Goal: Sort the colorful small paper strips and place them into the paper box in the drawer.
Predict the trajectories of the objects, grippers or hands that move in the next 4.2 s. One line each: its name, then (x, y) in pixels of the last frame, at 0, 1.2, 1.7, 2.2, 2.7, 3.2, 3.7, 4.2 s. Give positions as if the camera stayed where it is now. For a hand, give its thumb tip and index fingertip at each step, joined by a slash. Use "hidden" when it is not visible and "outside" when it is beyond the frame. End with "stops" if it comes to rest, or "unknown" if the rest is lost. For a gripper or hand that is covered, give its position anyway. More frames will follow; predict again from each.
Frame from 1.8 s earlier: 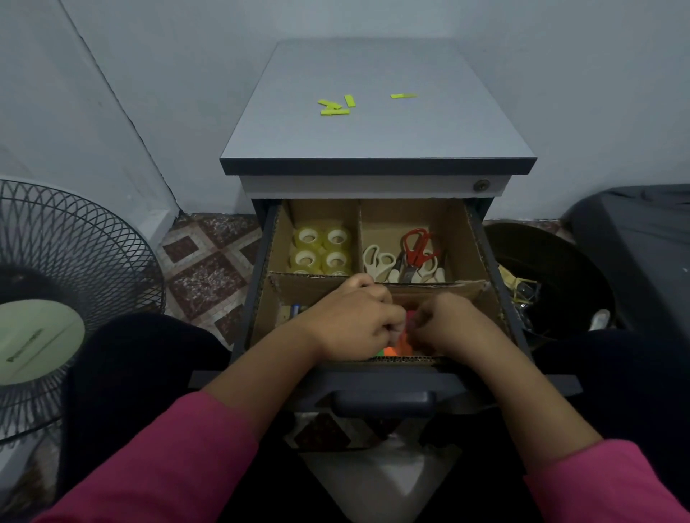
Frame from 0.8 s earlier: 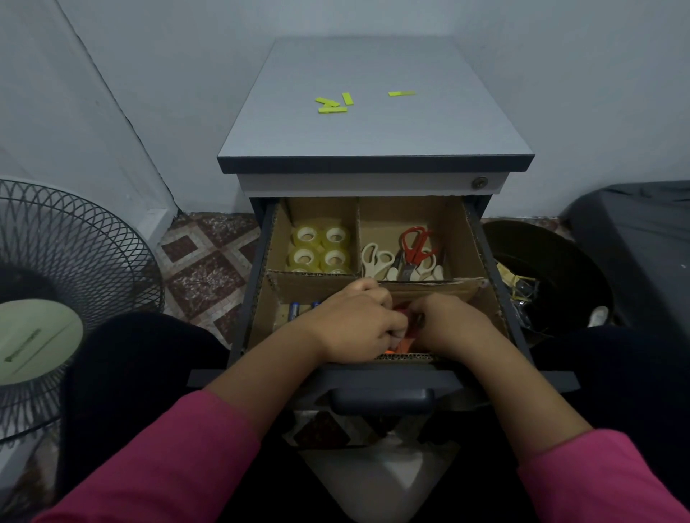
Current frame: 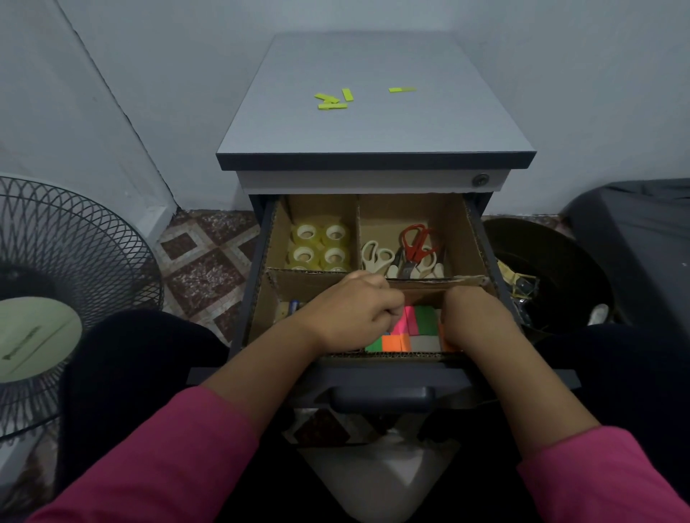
orange paper strip: (405, 343) (391, 340) (390, 339) (404, 342) (404, 342) (417, 337) (405, 341) (405, 343)
left hand: (388, 311)/(391, 321) (377, 309)/(381, 324) (376, 309)/(379, 325) (377, 311)/(381, 326) (378, 312)/(382, 326) (391, 326)/(397, 327) stops
right hand: (450, 324)/(445, 318) (389, 330)/(385, 330) (383, 331)/(387, 335) (449, 318)/(438, 315) (450, 318)/(446, 320) (427, 332)/(422, 321) (409, 341)/(404, 332) (405, 341)/(401, 332)

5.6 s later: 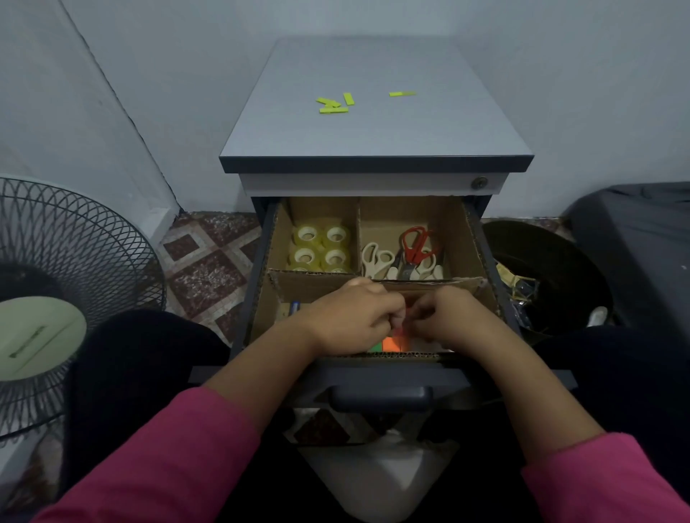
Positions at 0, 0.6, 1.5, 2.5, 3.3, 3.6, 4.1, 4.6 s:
bunch of yellow paper strips: (332, 107) (332, 107) (341, 109) (343, 106) (381, 147) (395, 251) (400, 265) (456, 342)
yellow paper strip: (399, 94) (399, 94) (395, 93) (345, 96) (415, 183) (450, 313) (448, 334) hidden
yellow paper strip: (348, 99) (348, 99) (348, 99) (344, 98) (423, 178) (449, 313) (447, 336) hidden
left hand: (386, 321)/(396, 327) (363, 192)/(381, 183) (330, 101)/(332, 102) (330, 104)/(330, 103) (369, 149)/(375, 147) (381, 256)/(391, 250) (387, 267)/(395, 259) (451, 323)/(453, 328)
right hand: (404, 324)/(400, 326) (404, 179)/(396, 184) (410, 95)/(402, 101) (342, 100)/(362, 98) (416, 189)/(417, 188) (456, 318)/(454, 316) (466, 319)/(462, 324) (484, 289)/(478, 299)

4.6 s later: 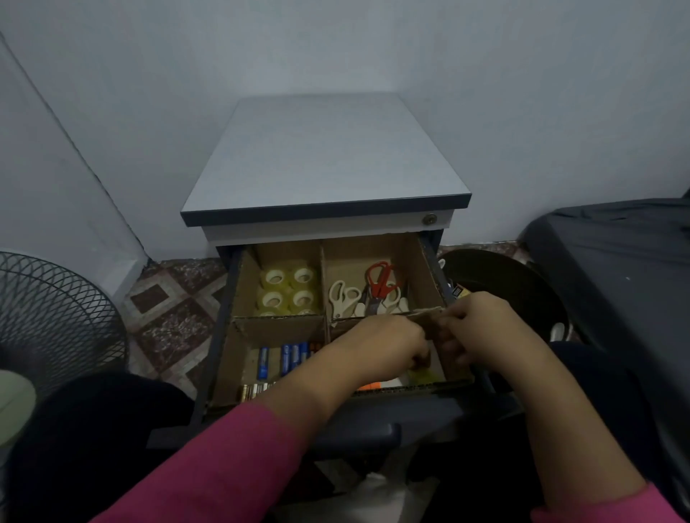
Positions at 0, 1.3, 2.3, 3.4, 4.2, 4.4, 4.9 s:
left hand: (415, 354)/(418, 359) (357, 365)/(379, 370) (363, 367)/(388, 371) (356, 364)/(388, 369) stops
right hand: (442, 319)/(438, 329) (422, 342)/(419, 344) (390, 377)/(380, 363) (421, 349)/(414, 346) (398, 362)/(393, 372) (399, 361)/(392, 368) (401, 376)/(388, 369)

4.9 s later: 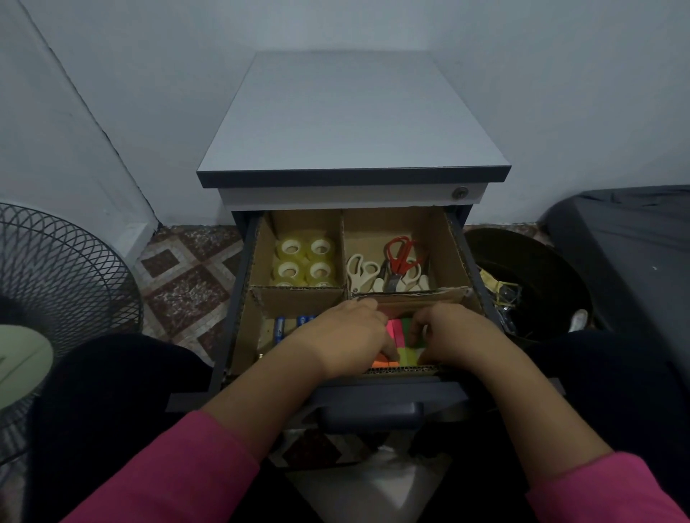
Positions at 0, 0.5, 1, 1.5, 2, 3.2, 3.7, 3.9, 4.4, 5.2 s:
bunch of yellow paper strips: (438, 353) (438, 353) (438, 353) hidden hidden (429, 356) (430, 355) (426, 355) (421, 355) (417, 356)
left hand: (374, 342)/(409, 350) (374, 342)/(410, 352) (375, 345)/(407, 351) (373, 341)/(408, 348) (382, 338)/(416, 345) (386, 340)/(422, 347) (386, 337)/(422, 344) (384, 337)/(423, 342) (376, 339)/(410, 346) (377, 341)/(412, 352)
right hand: (421, 355)/(410, 347) (436, 334)/(430, 332) (446, 325)/(432, 319) (429, 345)/(421, 327) (432, 347)/(420, 333) (438, 331)/(438, 328) (437, 325)/(432, 328) (453, 315)/(445, 320) (425, 340)/(420, 336) (421, 350)/(410, 338)

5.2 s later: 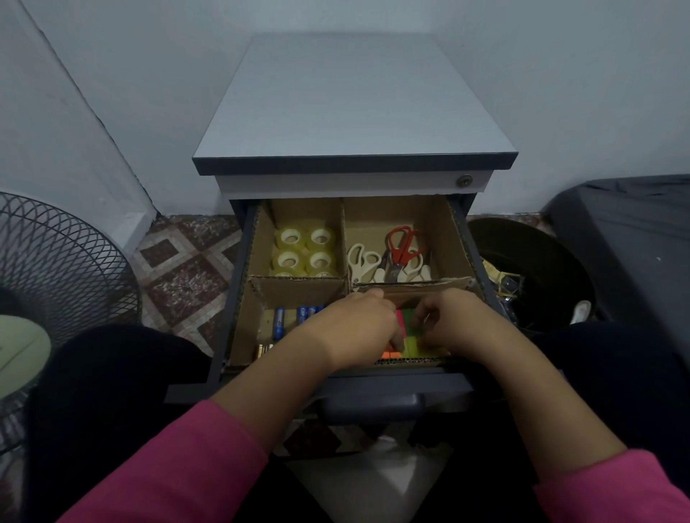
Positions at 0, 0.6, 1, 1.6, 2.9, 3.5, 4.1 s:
left hand: (378, 332)/(414, 343) (383, 327)/(419, 338) (380, 327)/(417, 339) (381, 328)/(416, 338) (388, 327)/(425, 332) (393, 326)/(427, 329) (390, 326)/(420, 333)
right hand: (422, 341)/(412, 329) (420, 346)/(405, 337) (441, 324)/(439, 327) (445, 322)/(433, 316) (431, 342)/(415, 335) (431, 342)/(416, 333) (419, 357)/(401, 333)

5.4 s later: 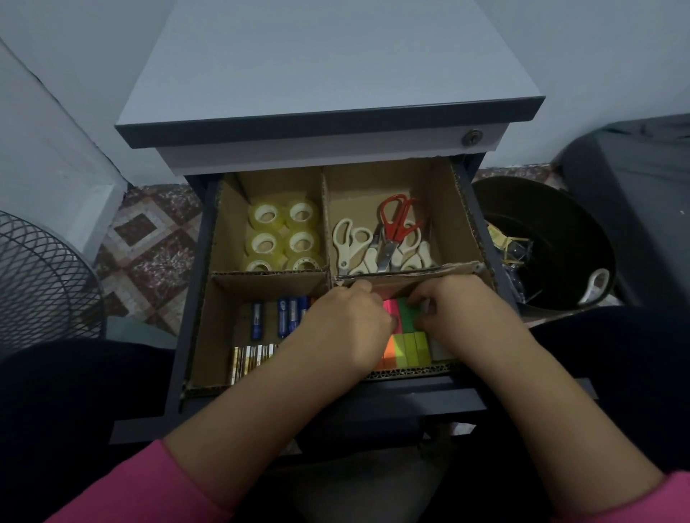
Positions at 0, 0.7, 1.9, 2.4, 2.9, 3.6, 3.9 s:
left hand: (380, 310)/(398, 303) (382, 309)/(383, 310) (355, 309)/(376, 304) (325, 255)/(348, 267) (362, 322)/(371, 334) (379, 327)/(379, 332) (376, 336)/(384, 339)
right hand: (417, 315)/(400, 295) (399, 315)/(383, 301) (390, 315)/(371, 305) (378, 332)/(350, 315) (387, 335)/(371, 329) (383, 334)/(375, 323) (380, 328)/(374, 319)

